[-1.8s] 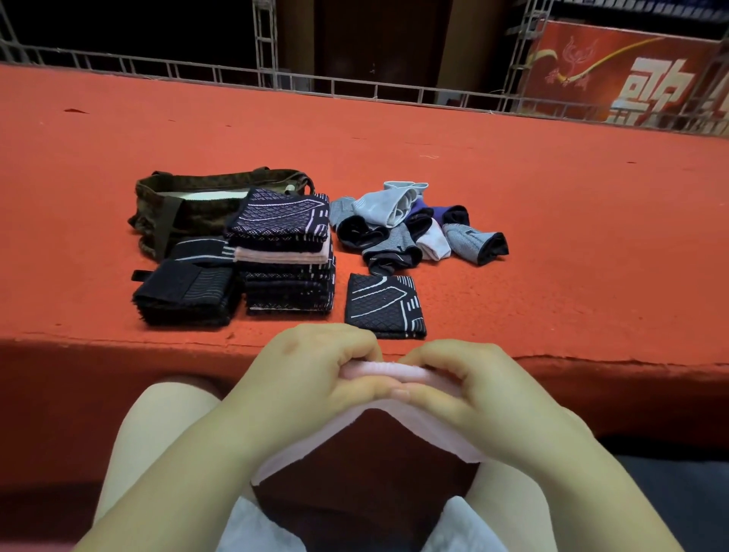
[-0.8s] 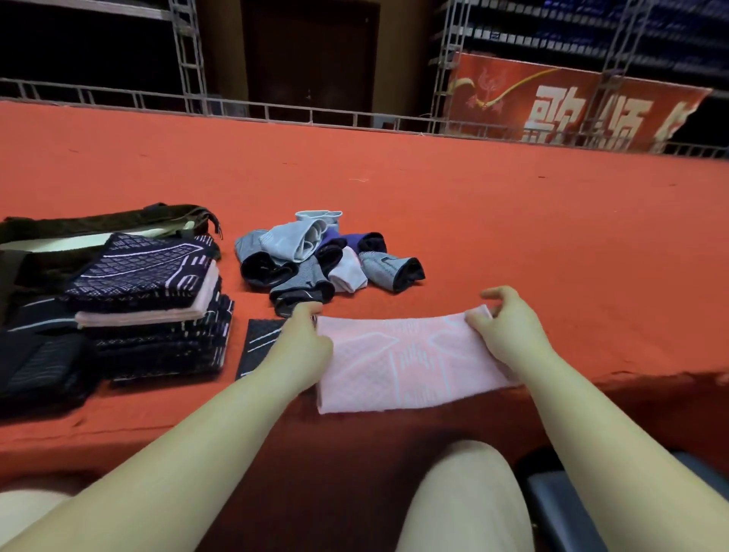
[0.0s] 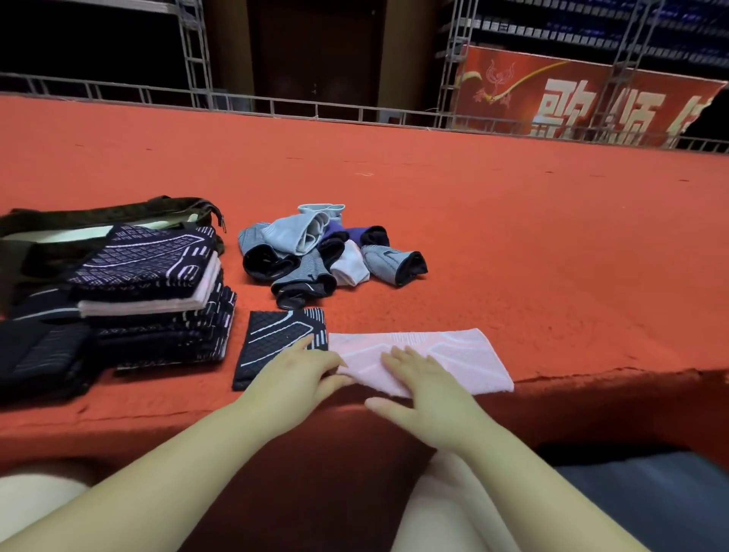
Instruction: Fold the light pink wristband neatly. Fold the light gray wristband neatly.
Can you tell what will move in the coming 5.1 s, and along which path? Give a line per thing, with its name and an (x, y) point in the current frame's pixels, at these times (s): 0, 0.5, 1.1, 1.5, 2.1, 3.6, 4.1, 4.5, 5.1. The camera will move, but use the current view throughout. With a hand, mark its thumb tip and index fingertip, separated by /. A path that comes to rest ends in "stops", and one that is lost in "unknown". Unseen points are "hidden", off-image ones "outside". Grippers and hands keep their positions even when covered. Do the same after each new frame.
light pink wristband: (410, 359) (416, 361) (447, 379) (410, 409) (296, 393) (284, 339) (288, 332) stops
light gray wristband: (295, 233) (295, 233) (295, 233) (295, 233) (295, 233) (295, 233) (295, 233) (297, 225) (302, 210)
left hand: (360, 372)/(345, 368) (393, 324)/(378, 326) (430, 362)/(414, 342) (407, 397)/(412, 388) (295, 330)/(311, 342) (287, 350)/(272, 317) (299, 292)/(303, 273) (301, 226)/(289, 219) (283, 198)/(288, 203)
right hand: (366, 398)/(380, 343) (411, 347)/(403, 353) (476, 369)/(492, 351) (435, 389)/(448, 392) (316, 350)/(325, 339) (299, 343)/(295, 309) (310, 291)/(311, 274) (316, 219)/(324, 211) (307, 176)/(310, 191)

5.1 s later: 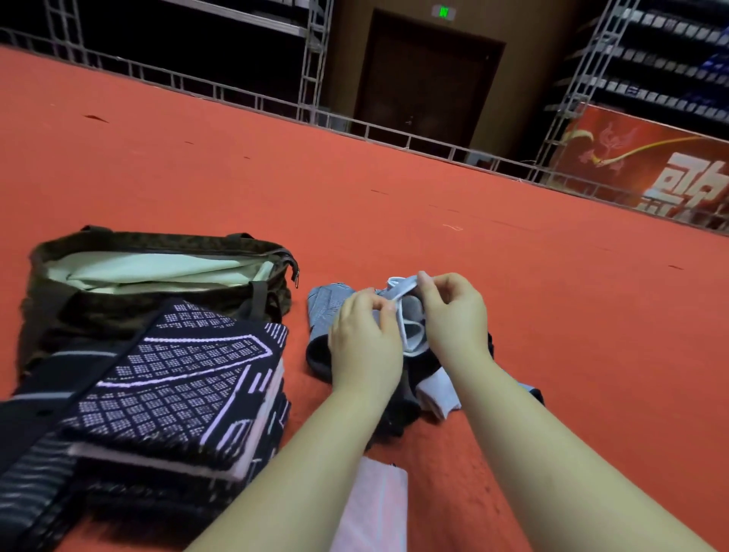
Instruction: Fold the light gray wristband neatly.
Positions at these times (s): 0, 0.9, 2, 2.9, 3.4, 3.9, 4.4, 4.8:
light gray wristband: (403, 313) outside outside outside outside outside outside outside
left hand: (385, 299)/(389, 304) outside outside outside outside outside outside outside
right hand: (423, 272)/(423, 293) outside outside outside unknown

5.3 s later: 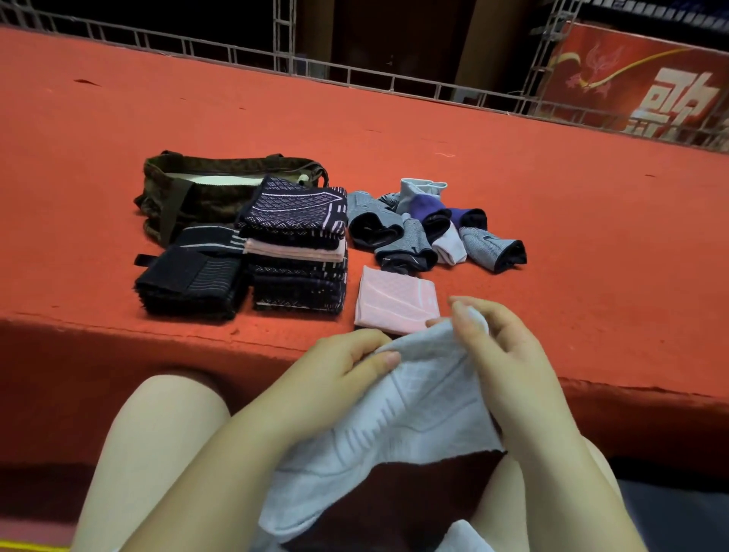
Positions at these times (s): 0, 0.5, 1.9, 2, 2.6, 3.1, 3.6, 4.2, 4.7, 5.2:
light gray wristband: (387, 415) (409, 397) (410, 371) (413, 379) (434, 428) (345, 389) (359, 390) (412, 428) (436, 408) (421, 399)
left hand: (401, 350)/(408, 364) (369, 409)/(368, 400) (365, 330)/(365, 310) (363, 306)/(359, 289) (416, 376)/(404, 335) (347, 303)/(336, 335) (354, 314)/(311, 336) (363, 375)/(364, 357) (326, 357)/(311, 341) (340, 334)/(364, 329)
right hand: (460, 311)/(440, 309) (499, 309)/(489, 327) (406, 314)/(424, 346) (412, 309)/(422, 345) (394, 336)/(377, 352) (341, 384)/(345, 321) (377, 358)/(367, 355) (414, 334)/(428, 379) (462, 332)/(459, 370) (437, 347)/(437, 368)

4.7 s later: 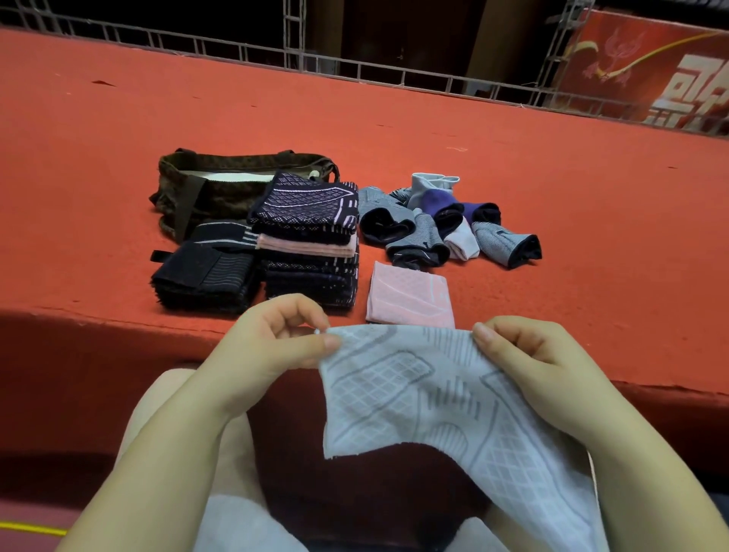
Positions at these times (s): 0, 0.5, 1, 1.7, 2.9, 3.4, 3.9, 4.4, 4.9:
light gray wristband: (450, 404) (436, 394) (456, 343) (535, 335) (581, 344) (569, 304) (455, 267) (419, 281) (416, 287)
left hand: (339, 352)/(324, 336) (353, 329)/(376, 324) (365, 306)/(365, 290) (468, 315)/(471, 272) (577, 361)/(561, 319) (542, 269)/(552, 293) (434, 276)/(395, 245) (385, 292)/(390, 246) (412, 300)/(396, 268)
right hand: (477, 327)/(473, 366) (452, 342)/(451, 364) (528, 331)/(511, 328) (587, 328)/(592, 296) (586, 345)/(609, 332) (568, 270)/(533, 289) (458, 278)/(485, 252) (421, 291)/(435, 268) (422, 306)/(423, 277)

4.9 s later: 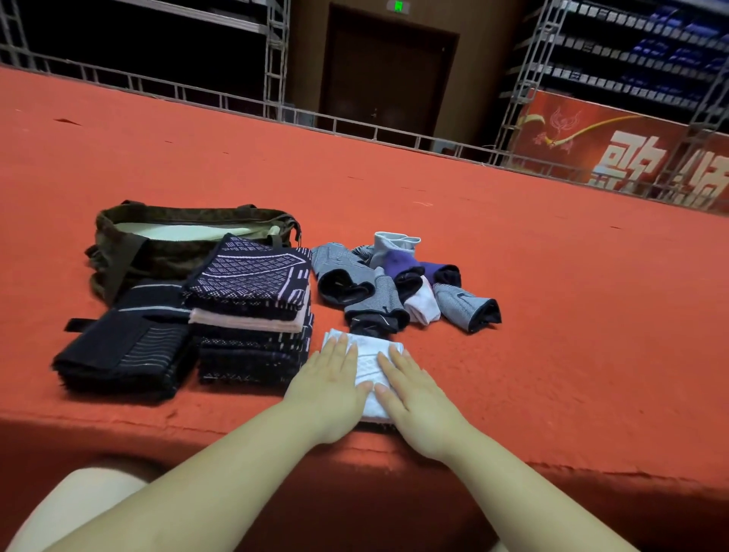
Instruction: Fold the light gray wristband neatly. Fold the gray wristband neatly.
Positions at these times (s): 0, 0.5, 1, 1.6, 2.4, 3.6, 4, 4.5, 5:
black patterned wristband with gray lining: (377, 307) (377, 307) (377, 307) (384, 300) (425, 316) (345, 466) (354, 442) (379, 447) (435, 405)
left hand: (366, 377)/(351, 338) (365, 375)/(350, 340) (366, 308)/(356, 308) (358, 312)/(364, 303) (430, 268)/(412, 242) (286, 390)/(306, 431) (233, 386)/(272, 403) unknown
right hand: (376, 385)/(379, 349) (379, 379)/(379, 351) (408, 316)/(408, 315) (395, 313)/(397, 319) (428, 268)/(427, 273) (376, 404)/(376, 423) unknown

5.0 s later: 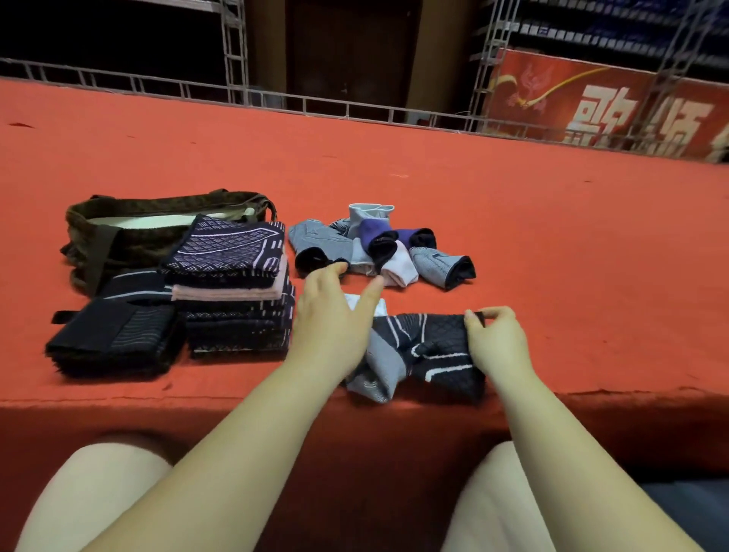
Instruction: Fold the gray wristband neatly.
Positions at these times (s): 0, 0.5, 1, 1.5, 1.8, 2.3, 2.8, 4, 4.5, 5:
black patterned wristband with gray lining: (416, 353) (414, 361) (439, 365) (397, 394) (372, 401) (367, 395) (385, 387) (422, 366) (418, 357) (440, 367)
left hand: (376, 279)/(348, 262) (407, 374)/(402, 341) (429, 371)/(408, 330) (368, 374)/(340, 356) (312, 371)/(321, 366) (266, 354)/(252, 352) (257, 336)/(258, 349) (392, 352)/(385, 343) (348, 318)/(351, 324) (378, 313)/(371, 293)
right hand: (471, 309)/(481, 311) (428, 376)/(430, 365) (430, 308)/(438, 324) (396, 317)/(399, 338) (395, 321)/(400, 345) (427, 318)/(430, 344) (444, 322)/(446, 348) (427, 356)/(436, 355) (443, 336)/(452, 342) (447, 316)/(452, 322)

